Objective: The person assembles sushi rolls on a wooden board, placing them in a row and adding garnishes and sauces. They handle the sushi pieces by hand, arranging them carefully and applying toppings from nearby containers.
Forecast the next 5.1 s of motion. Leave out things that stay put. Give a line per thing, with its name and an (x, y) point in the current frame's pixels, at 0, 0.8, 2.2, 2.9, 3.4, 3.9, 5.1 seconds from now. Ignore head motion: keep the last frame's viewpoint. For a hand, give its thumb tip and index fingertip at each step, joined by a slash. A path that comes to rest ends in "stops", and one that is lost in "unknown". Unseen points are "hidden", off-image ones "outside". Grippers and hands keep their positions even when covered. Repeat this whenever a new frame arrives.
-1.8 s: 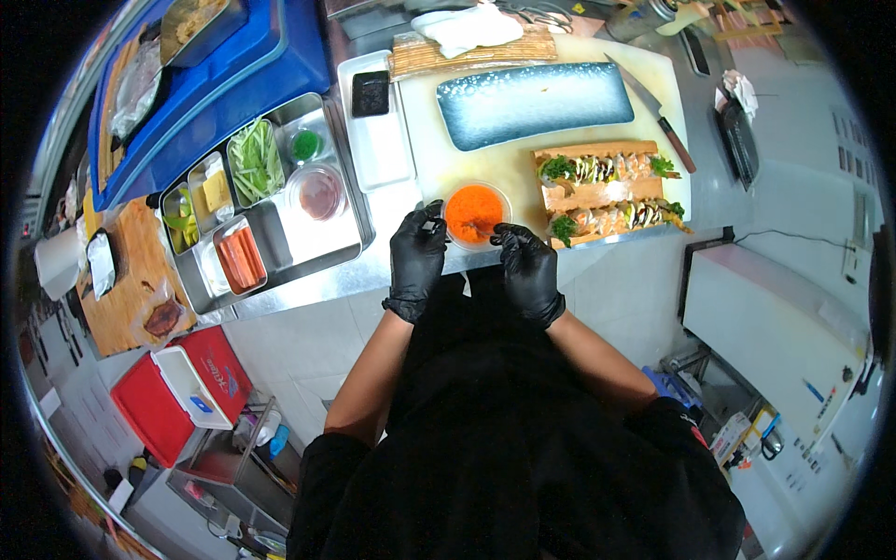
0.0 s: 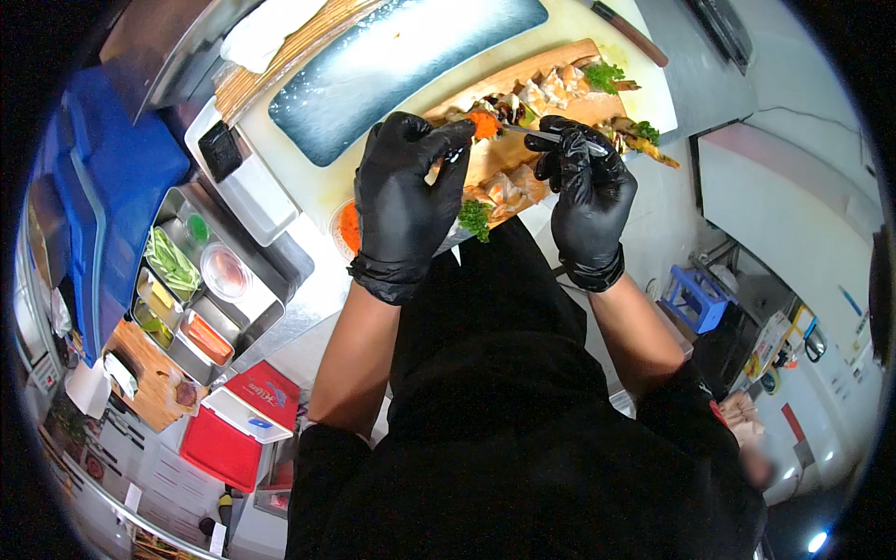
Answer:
small metal spoon: (518, 130) (524, 126) (547, 115) (574, 104) (589, 103) (604, 99) (624, 92)
left hand: (452, 152)/(463, 126) (450, 147)/(459, 124) (497, 133)/(508, 113) (513, 111)/(525, 91) (526, 106)/(533, 86) (540, 101)/(545, 85) (569, 90)/(575, 72)
right hand: (566, 138)/(546, 128) (571, 135)/(550, 124) (589, 127)/(572, 114) (616, 118)/(595, 105) (621, 119)/(606, 106) (634, 115)/(619, 103) (643, 112)/(638, 96)

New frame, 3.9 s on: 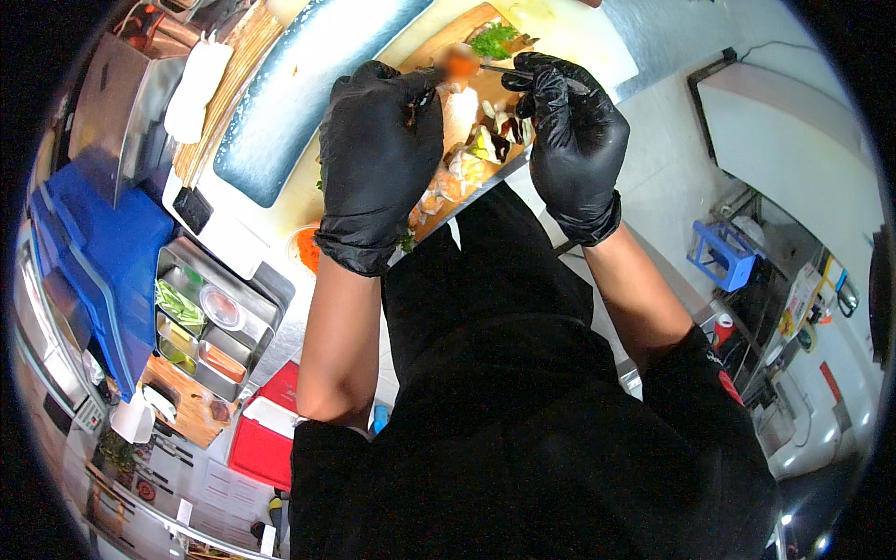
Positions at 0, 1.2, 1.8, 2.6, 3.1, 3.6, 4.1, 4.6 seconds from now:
small metal spoon: (498, 69) (517, 53) (543, 42) (555, 34) (588, 125) (589, 126) (578, 123) (582, 119)
left hand: (426, 96)/(434, 75) (452, 74)/(460, 49) (472, 71)/(482, 36) (468, 57)/(481, 28) (510, 144)/(529, 111) (516, 151)/(534, 117) (519, 148)/(533, 120) (509, 146)/(521, 114)
right hand: (538, 77)/(522, 67) (547, 69)/(539, 52) (587, 62)/(571, 43) (606, 56)/(584, 36) (634, 146)/(612, 130) (623, 141)/(610, 128) (601, 143)/(599, 128) (608, 140)/(602, 127)

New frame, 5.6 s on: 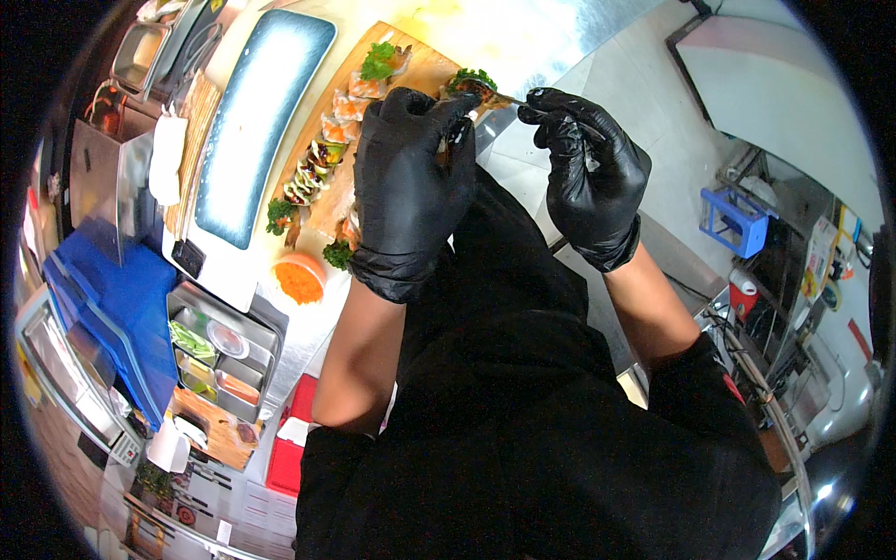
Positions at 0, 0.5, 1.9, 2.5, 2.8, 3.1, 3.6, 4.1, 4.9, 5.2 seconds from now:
small metal spoon: (510, 101) (511, 95) (457, 137) (435, 157) (444, 150) (341, 237) (308, 288) (314, 287) (426, 198) (427, 184)
left hand: (459, 136)/(470, 101) (460, 129)/(471, 94) (411, 180)/(409, 149) (407, 191)/(406, 163) (377, 217)/(382, 192) (308, 330)/(295, 321) (307, 317)/(290, 310) (299, 321)/(282, 313) (447, 267)/(402, 212) (452, 252)/(401, 196)
right hand: (539, 130)/(539, 103) (549, 117)/(543, 96) (497, 144)/(485, 130) (467, 172)/(458, 146) (485, 156)/(472, 143) (413, 236)/(392, 226) (321, 295)/(313, 287) (329, 282)/(322, 276) (468, 203)/(450, 188) (471, 191)/(453, 183)

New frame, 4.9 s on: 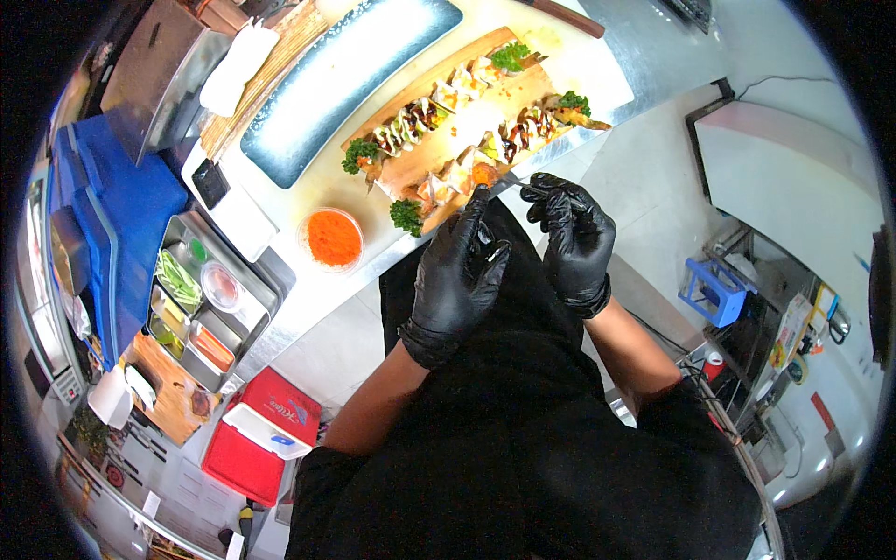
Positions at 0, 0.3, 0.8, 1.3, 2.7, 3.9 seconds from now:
small metal spoon: (512, 181) (517, 169) (520, 171) (500, 183) (479, 197) (446, 212)
left hand: (502, 253)/(478, 191) (506, 241)/(477, 177) (512, 249)/(482, 185) (503, 255)/(465, 191) (502, 276)/(459, 207) (464, 283)/(428, 235)
right hand: (553, 193)/(534, 179) (557, 185)/(537, 176) (561, 185)/(540, 177) (533, 196)/(524, 185) (513, 208)/(505, 197) (484, 232)/(478, 221)

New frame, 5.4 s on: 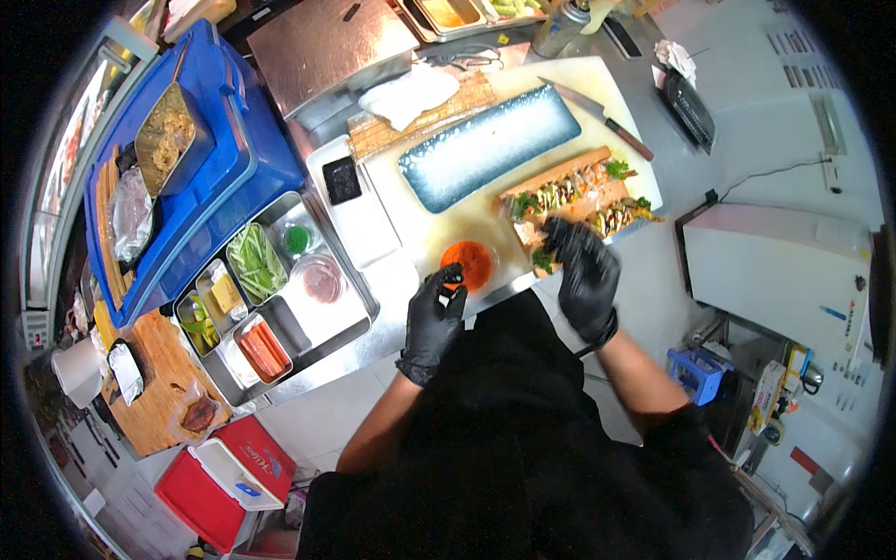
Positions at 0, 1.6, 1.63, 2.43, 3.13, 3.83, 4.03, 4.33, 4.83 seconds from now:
clear cup of orange fish roe: (468, 266) (468, 266) (468, 266) (465, 282) (243, 355) (233, 368) stops
small metal spoon: (538, 228) (478, 270) (482, 267) (493, 285) (344, 323) (331, 325) stops
wooden serving board with sushi rolls: (574, 207) (574, 207) (574, 207) (574, 207) (574, 207) (574, 207) (574, 207) (574, 207) (556, 204)
left hand: (461, 289)/(456, 267) (475, 313)/(465, 274) (473, 313)/(464, 274) (443, 294)/(431, 264) (240, 378)/(229, 374) (329, 350)/(308, 324) (417, 333)/(407, 297) (471, 319)/(465, 285) (489, 263)/(483, 246)
right hand: (562, 239)/(551, 227) (509, 280)/(499, 267) (512, 280)/(502, 267) (530, 282)/(518, 273) (373, 314)/(365, 306) (412, 347)/(412, 338) (538, 312)/(535, 307) (607, 283)/(603, 277) (609, 197)/(598, 191)

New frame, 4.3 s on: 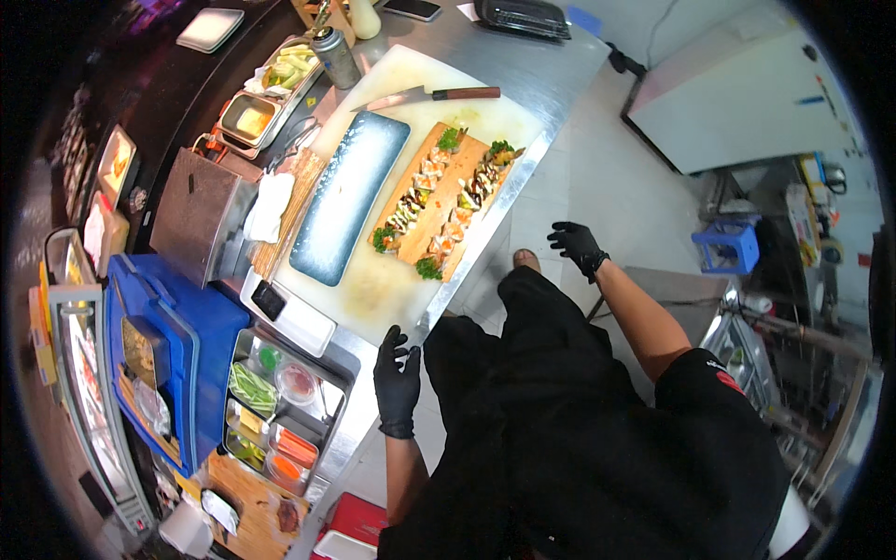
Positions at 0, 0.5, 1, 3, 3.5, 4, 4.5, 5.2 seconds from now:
left hand: (415, 350)/(396, 326) (416, 290)/(404, 278) (395, 308)/(384, 299) (333, 339)/(331, 326) (326, 341)/(322, 325) (321, 352)/(317, 333) (324, 366)/(322, 343) (386, 312)/(378, 303)
right hand: (553, 229)/(548, 225) (488, 158)/(477, 160) (524, 61)/(512, 59) (114, 225)/(109, 219) (119, 228)/(116, 226) (109, 202)/(112, 198) (160, 46)/(176, 32) (512, 219)/(510, 217)

